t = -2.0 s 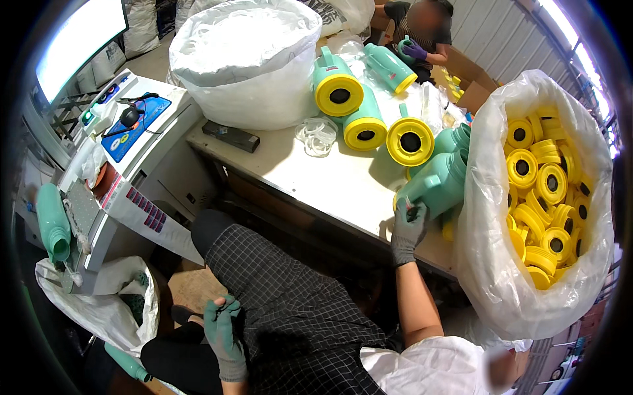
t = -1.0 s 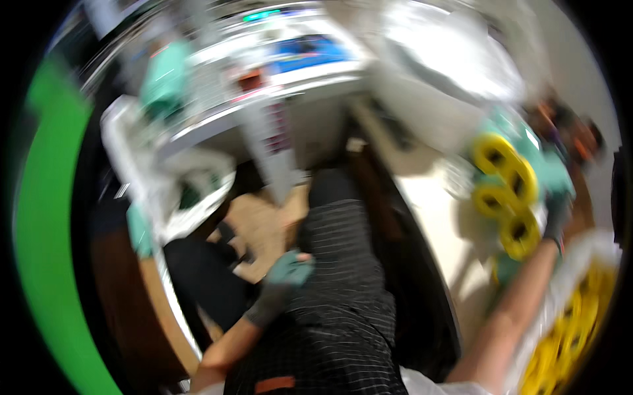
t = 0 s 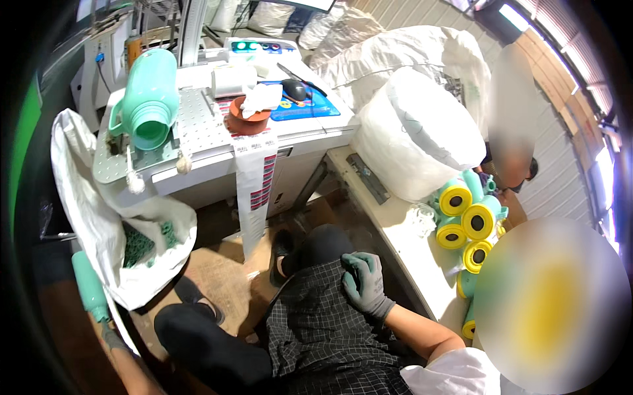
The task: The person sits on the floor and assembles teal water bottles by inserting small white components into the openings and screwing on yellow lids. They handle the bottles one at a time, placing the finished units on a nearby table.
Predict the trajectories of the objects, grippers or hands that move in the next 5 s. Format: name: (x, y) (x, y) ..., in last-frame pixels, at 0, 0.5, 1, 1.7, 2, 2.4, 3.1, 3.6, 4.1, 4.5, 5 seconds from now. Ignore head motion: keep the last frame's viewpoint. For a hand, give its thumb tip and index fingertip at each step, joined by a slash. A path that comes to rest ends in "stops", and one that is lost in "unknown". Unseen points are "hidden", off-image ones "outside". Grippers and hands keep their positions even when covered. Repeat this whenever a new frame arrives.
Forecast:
teal bottle with handle: (89, 283) (88, 277) (129, 319) (314, 348) (299, 375) (279, 381) outside (301, 373) (316, 367) (320, 360) (308, 358)
small teal plastic sprue: hidden hidden hidden (297, 333) (342, 341) (267, 321) (147, 255) hidden hidden hidden hidden
left hand: (107, 268)/(103, 267) (105, 253)/(97, 250) (164, 243)/(129, 202) (328, 352)/(317, 285) (343, 358)/(325, 304) (354, 366)/(338, 312) (348, 389)/(321, 350) (296, 394)/(282, 339) (319, 373)/(301, 334) (325, 367)/(307, 329) (304, 361)/(293, 319)
right hand: (345, 277)/(345, 259) (339, 283)/(339, 266) (283, 309)/(282, 289) (333, 296)/(323, 282) (341, 341)/(332, 334) (349, 359)/(344, 350) (191, 271)/(197, 209) (391, 278)/(391, 273) (418, 220)/(428, 208) (410, 233)/(415, 226) (413, 229)/(416, 227)

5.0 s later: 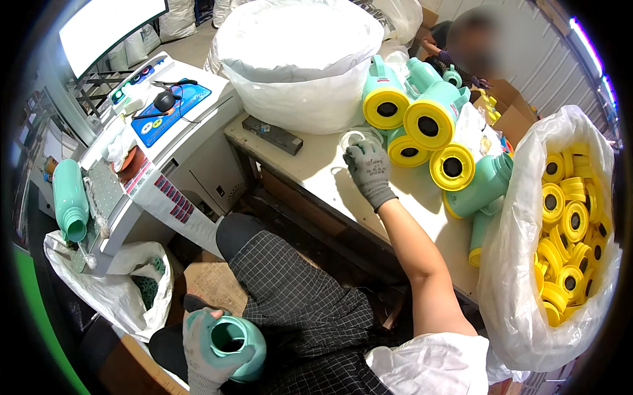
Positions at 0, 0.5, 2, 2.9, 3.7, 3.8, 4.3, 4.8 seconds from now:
teal bottle with handle: (237, 348) (226, 367) (203, 380) (272, 216) (263, 227) (263, 228) (261, 229) (253, 232)
white sealing ring: (353, 144) (186, 324) hidden hidden hidden hidden hidden hidden
red and white sticker: hidden hidden hidden hidden hidden hidden (149, 223) (172, 230)
strip of sticker labels: (173, 205) (173, 205) (173, 205) (173, 205) (169, 217) stops
left hand: (246, 349)/(212, 315) (232, 362)/(202, 349) (188, 350)/(185, 346) (157, 227)/(138, 229) (157, 227)/(146, 220) (158, 227)/(148, 220) (155, 227)/(148, 221) (174, 269)/(170, 267)
right hand: (342, 158)/(345, 154) (214, 357)/(207, 337) (221, 379)/(217, 360) (333, 256)/(335, 215) (301, 282)/(316, 234) stops

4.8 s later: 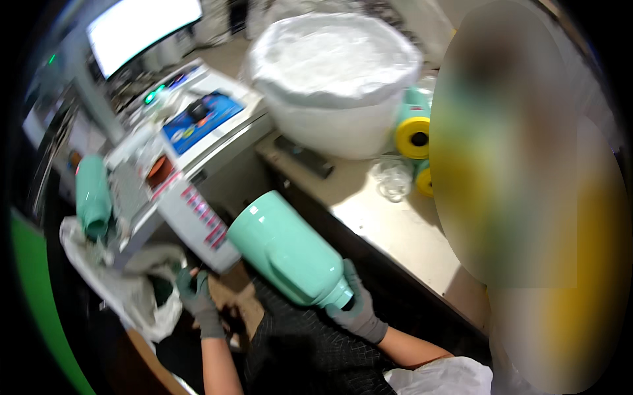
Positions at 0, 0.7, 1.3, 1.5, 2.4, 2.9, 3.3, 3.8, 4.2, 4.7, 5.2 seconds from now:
teal bottle with handle: (289, 251) (306, 260) (297, 264) (300, 257) (118, 173) (96, 188) stops
teal bottle with handle: (93, 196) (93, 196) (93, 196) (93, 196) (135, 362) (209, 364) (221, 362) (248, 366) (267, 364) (229, 373) (200, 334)
yellow round lid: hidden hidden hidden hidden hidden hidden hidden hidden hidden (564, 209) (339, 162)
red and white sticker: (205, 234) (259, 258) (267, 252) (272, 244) hidden hidden hidden hidden hidden hidden hidden
left hand: (199, 271)/(196, 267) (251, 263)/(253, 258) (244, 268)/(231, 258) (251, 264)/(232, 250) (178, 355)/(124, 341) (219, 357)/(191, 334) (229, 354)/(198, 327) (208, 334)/(194, 313) (223, 327)/(213, 298) (222, 354)/(196, 330) (166, 346)/(173, 333)
right hand: (326, 306)/(349, 260) (338, 315)/(358, 272) (331, 320)/(356, 274) (334, 308)/(356, 261) (147, 202)/(133, 156) (116, 223)/(95, 198) (139, 242)/(106, 226) (519, 116)/(526, 92) (561, 241)/(562, 241) (570, 215)/(574, 215) (327, 182)/(331, 165)

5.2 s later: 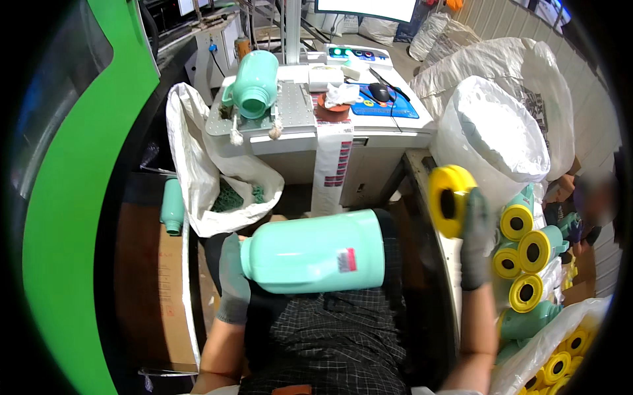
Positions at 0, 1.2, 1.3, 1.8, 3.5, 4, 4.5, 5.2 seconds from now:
teal bottle with handle: (313, 253) (345, 290) (343, 287) (351, 285) (534, 271) (534, 271) (534, 271) hidden
yellow round lid: (451, 200) (405, 299) (396, 297) (411, 297) (543, 269) stops
left hand: (237, 246)/(250, 239) (241, 255)/(254, 256) (244, 255)/(257, 257) (247, 253)/(260, 249) (302, 277)/(290, 252) unknown
right hand: (467, 204)/(470, 196) (470, 243)/(425, 194) (455, 242)/(411, 195) (485, 273)/(449, 227) (497, 280)/(497, 270) (380, 267)/(393, 254) (383, 266)/(392, 254) (393, 262)/(402, 252)

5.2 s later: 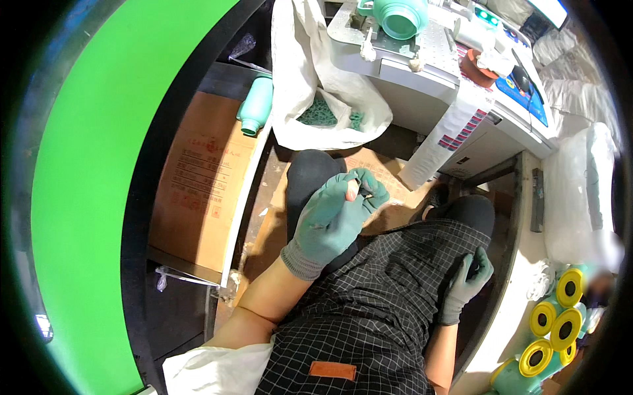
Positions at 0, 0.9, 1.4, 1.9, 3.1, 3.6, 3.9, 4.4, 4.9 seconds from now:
teal bottle with handle: (256, 105) (256, 105) (256, 105) (256, 105) (256, 105) (249, 103) (242, 112) (441, 315) (454, 345)
left hand: (339, 194)/(349, 202) (361, 200)/(376, 199) (364, 211)/(373, 209) (358, 212)/(370, 212) (263, 135)/(260, 138) (250, 124)/(248, 123) (239, 141)/(233, 138) (382, 261)/(407, 245) (429, 305)/(476, 257)
right hand: (468, 258)/(480, 251) (469, 258)/(480, 251) (469, 258)/(480, 251) (469, 258)/(480, 252) (481, 271)/(491, 268) (472, 257)/(484, 255) (463, 252)/(479, 246) (369, 276)/(427, 200) (485, 301)/(484, 282)

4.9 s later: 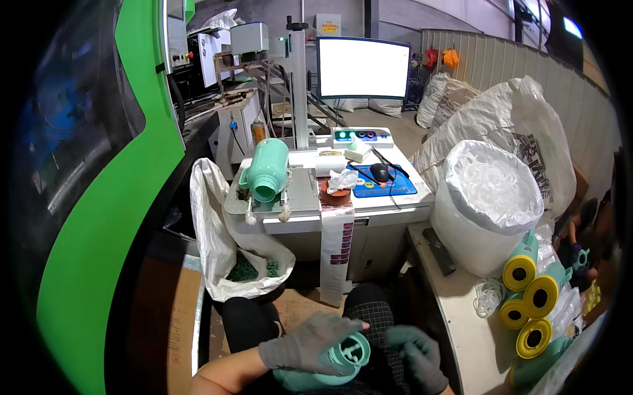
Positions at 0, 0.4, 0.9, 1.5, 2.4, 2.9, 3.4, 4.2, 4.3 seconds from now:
teal bottle with handle: (318, 367) (300, 369) (270, 358) (274, 356) (267, 343) (274, 356) (327, 289) (399, 303) (387, 314)
white sealing ring: hidden hidden hidden hidden hidden hidden hidden (434, 295) (368, 324)
small teal plastic sprue: (351, 351) (359, 366) (368, 385) (348, 372) (264, 284) (235, 245) hidden hidden hidden
left hand: (349, 370)/(366, 323) outside/(385, 361) (335, 390)/(342, 345) (335, 388)/(338, 345) (303, 363)/(291, 327) (323, 384)/(326, 342) (287, 372)/(297, 333) (315, 367)/(314, 314) (321, 365)/(334, 323)
right hand: (399, 347)/(391, 336) (368, 390)/(372, 383) (363, 389)/(360, 380) (358, 380)/(355, 364) (412, 338)/(409, 321) (263, 251)/(263, 220) (404, 320)/(405, 320) (447, 295)/(454, 283) (388, 313)/(379, 302)

